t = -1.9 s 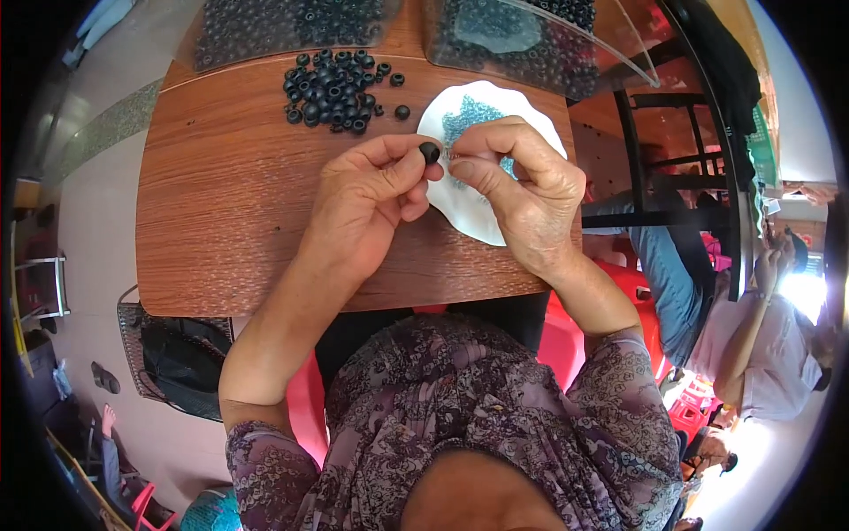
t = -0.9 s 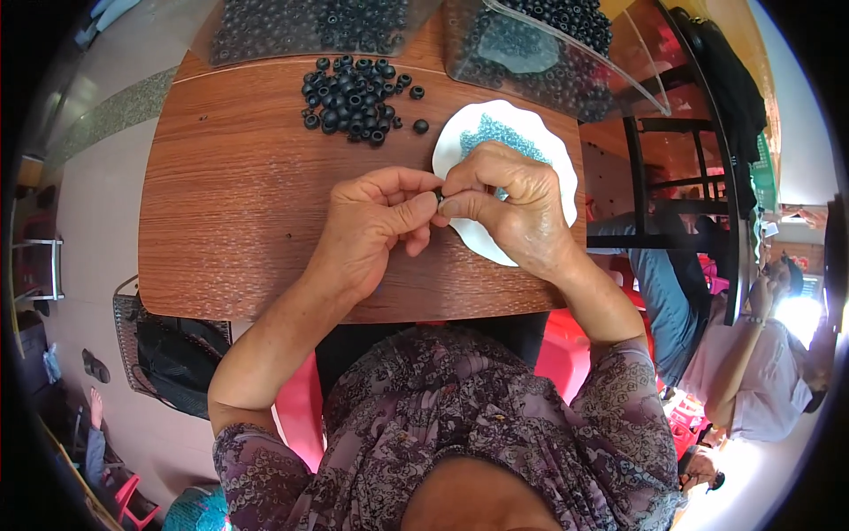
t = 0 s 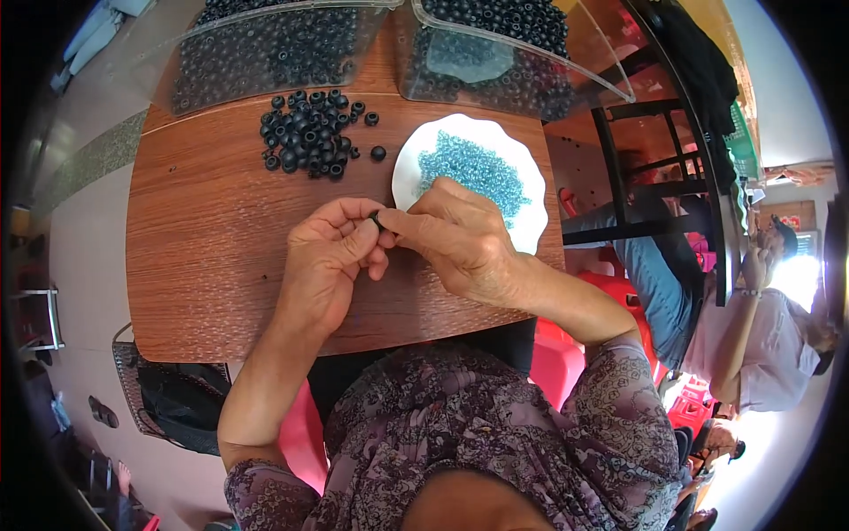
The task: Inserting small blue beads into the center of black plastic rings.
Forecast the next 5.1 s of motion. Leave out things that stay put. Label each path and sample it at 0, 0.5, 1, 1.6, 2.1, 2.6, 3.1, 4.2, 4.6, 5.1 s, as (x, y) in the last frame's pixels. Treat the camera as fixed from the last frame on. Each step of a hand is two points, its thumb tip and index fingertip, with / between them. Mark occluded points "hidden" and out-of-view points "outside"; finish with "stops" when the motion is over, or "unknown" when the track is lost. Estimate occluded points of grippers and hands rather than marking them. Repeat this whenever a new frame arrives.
black plastic ring: (377, 219) (378, 222) (381, 227) (385, 231) (386, 230) (377, 222) (383, 217) (390, 222) (387, 221) (394, 234)
small black plastic insert: hidden hidden hidden hidden hidden hidden (405, 216) (398, 225) (395, 225) (403, 233)
left hand: (370, 217)/(381, 206) (373, 220)/(384, 216) (377, 228)/(384, 221) (382, 232)/(389, 226) (382, 228)/(387, 227) (373, 220)/(382, 213) (375, 222)/(385, 205) (384, 225)/(391, 211) (383, 224)/(388, 209) (390, 234)/(397, 222)
right hand: (415, 232)/(395, 211) (530, 26)/(516, 15) (485, 87)/(484, 93) (497, 103)/(483, 105) (493, 91)/(492, 93) (522, 45)/(505, 44) (415, 224)/(408, 197) (404, 233)/(405, 219) (404, 233)/(396, 215) (407, 245)/(381, 217)

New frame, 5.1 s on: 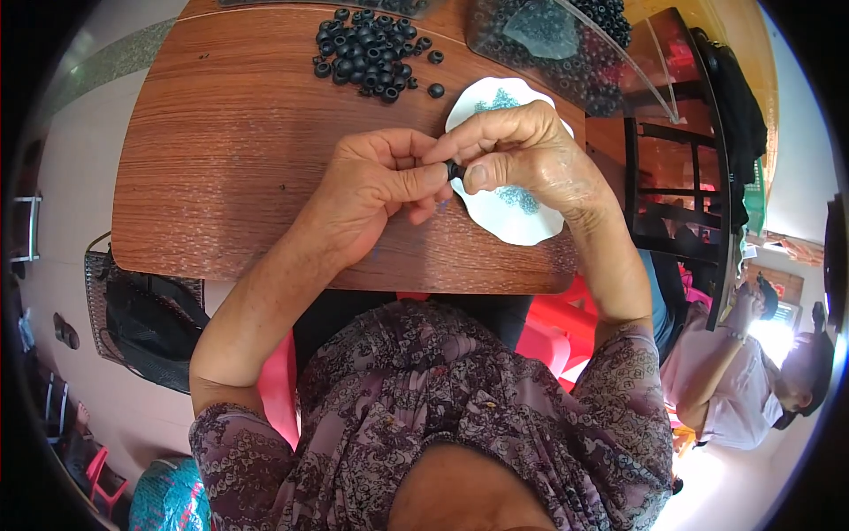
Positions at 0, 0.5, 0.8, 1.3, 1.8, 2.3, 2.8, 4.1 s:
black plastic ring: (435, 90) (435, 90) (435, 90) (435, 90) (434, 96) (433, 104) (434, 128) (427, 132)
right hand: (464, 184)/(440, 150) (462, 184)/(440, 162) (453, 189)/(436, 173) (459, 157)/(441, 136) (436, 89)/(444, 85) (445, 109)/(446, 88) (449, 137)/(441, 108) (494, 132)/(487, 122)

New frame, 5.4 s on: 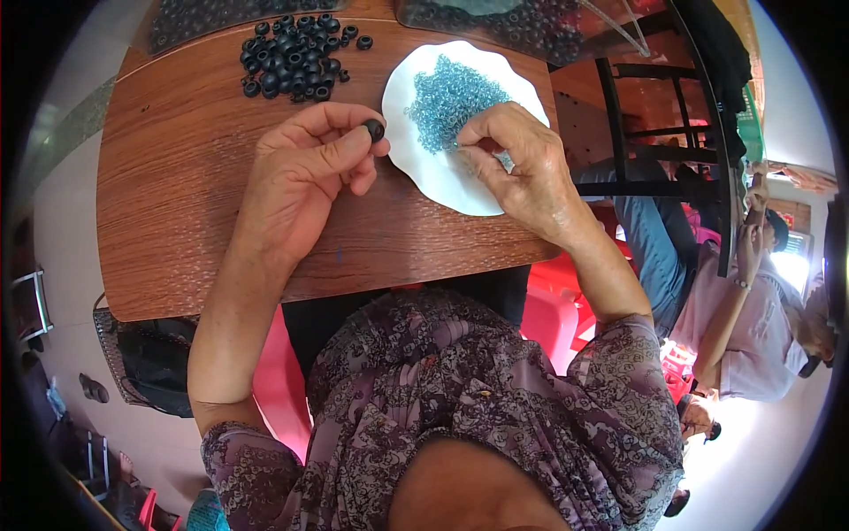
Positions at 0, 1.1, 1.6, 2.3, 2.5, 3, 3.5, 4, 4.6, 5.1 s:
black plastic ring: (373, 130) (381, 139) (375, 131) (373, 131) (371, 131) (354, 114) (340, 108) (355, 115) (375, 147) (372, 143)
left hand: (358, 129)/(374, 115) (371, 136)/(384, 128) (359, 128)/(380, 123) (356, 127)/(378, 122) (354, 127)/(374, 124) (332, 114)/(351, 109) (319, 108)/(338, 108) (337, 116)/(351, 115) (363, 137)/(376, 129) (365, 139)/(378, 134)
right hand: (475, 149)/(480, 146) (396, 146)/(403, 130) (415, 123)/(412, 113) (397, 138)/(394, 126) (394, 129)/(394, 119) (368, 87)/(365, 74) (373, 93)/(360, 75) (363, 120)/(353, 103) (389, 139)/(376, 123) outside

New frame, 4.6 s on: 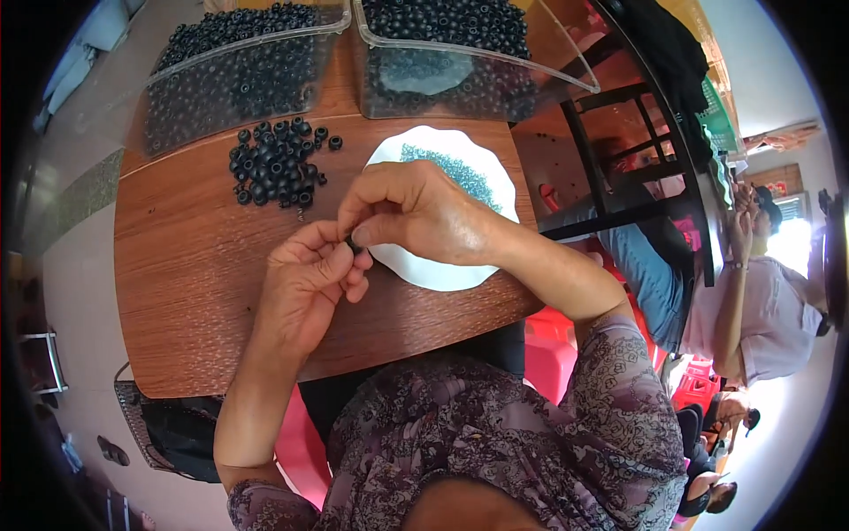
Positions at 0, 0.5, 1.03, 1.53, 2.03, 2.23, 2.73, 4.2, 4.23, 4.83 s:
black plastic ring: (353, 244) (349, 243) (360, 248) (363, 248) (363, 249) (363, 251) (360, 244) (348, 224) stops
left hand: (341, 238)/(352, 228) (342, 241)/(354, 233) (353, 246)/(364, 242) (356, 249)/(367, 241) (355, 250)/(366, 242) (357, 251)/(368, 243) (355, 243)/(365, 236) (335, 226)/(346, 212) (335, 226)/(346, 212) (340, 229)/(349, 218)
right hand: (363, 237)/(350, 225) (451, 30)/(442, 32) (410, 82)/(401, 89) (420, 95)/(406, 107) (420, 96)/(421, 106) (420, 100)/(421, 107) (430, 74)/(421, 81) (364, 231)/(356, 212) (364, 232)/(357, 213) (365, 238)/(355, 223)

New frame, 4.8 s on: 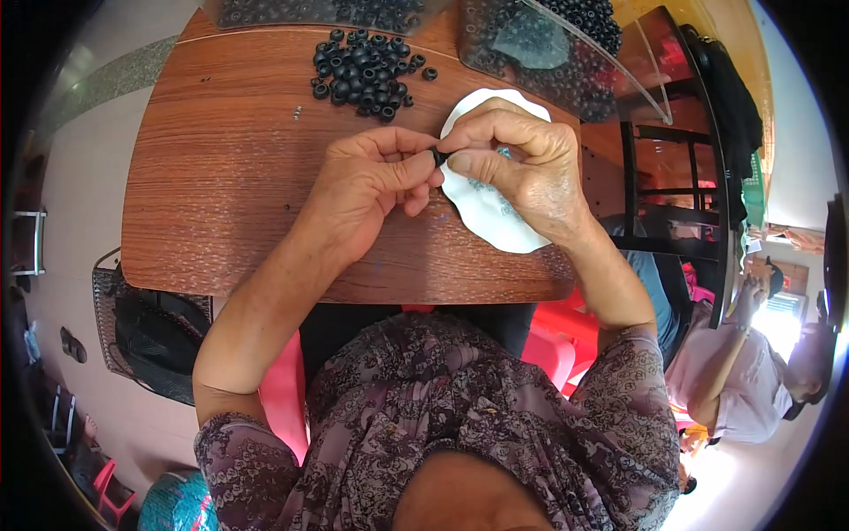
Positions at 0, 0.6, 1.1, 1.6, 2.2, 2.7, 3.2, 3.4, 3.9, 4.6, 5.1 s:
black plastic ring: (428, 74) (428, 74) (428, 74) (428, 74) (428, 74) (428, 74) (428, 74) (428, 74) (421, 81) (356, 142) (278, 157)
left hand: (429, 152)/(435, 147) (434, 154)/(438, 137) (437, 164)/(435, 124) (435, 161)/(431, 122) (432, 161)/(432, 138) (348, 119)/(352, 98) (367, 104)/(369, 84) (365, 104)/(367, 84) (379, 105)/(379, 86) (357, 150)/(358, 131) (273, 164)/(276, 146)
right hand: (453, 170)/(450, 151) (449, 166)/(427, 140) (448, 175)/(428, 157) (440, 165)/(430, 156) (457, 159)/(444, 144) outside outside (440, 59)/(429, 46) (428, 87)/(424, 77) (364, 139)/(364, 132) (328, 103)/(309, 101)

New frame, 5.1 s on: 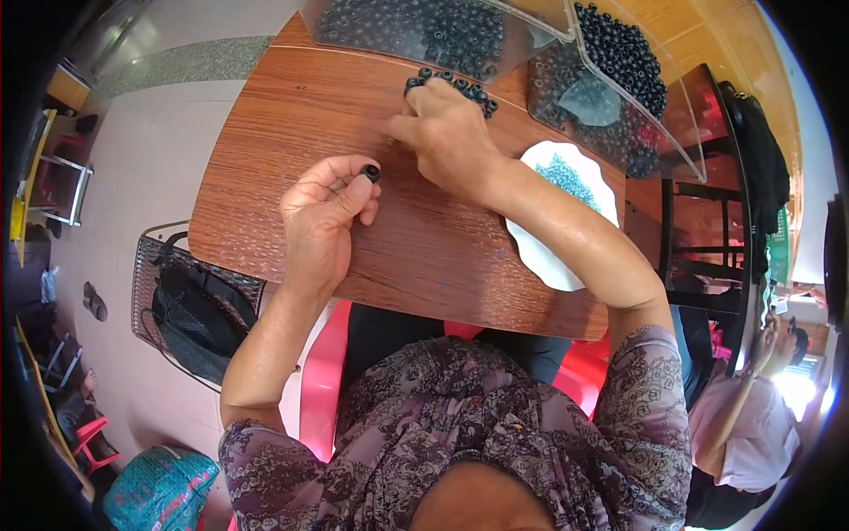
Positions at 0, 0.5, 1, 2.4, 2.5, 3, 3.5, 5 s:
black plastic ring: (370, 173) (378, 175) (479, 199) (511, 218) (501, 213) (491, 211) (490, 209) (502, 217)
small black plastic insert: (484, 144) (484, 144) (484, 144) (484, 144) (484, 144) hidden hidden (510, 218)
small blue beads: (401, 145) (408, 151) (494, 204) hidden hidden hidden hidden hidden
left hand: (366, 178)/(369, 162) (374, 179)/(379, 166) (480, 206)/(481, 186) (508, 217)/(515, 215) (498, 211)/(504, 210) (486, 207)/(489, 207) (483, 204)/(491, 203) (498, 214)/(504, 207)
right hand: (415, 134)/(399, 129) (423, 149)/(417, 141) (503, 209)/(503, 192) (535, 168)/(537, 157) (517, 154)/(517, 145) (477, 147)/(485, 137) (477, 139)/(483, 129) (514, 226)/(519, 217)

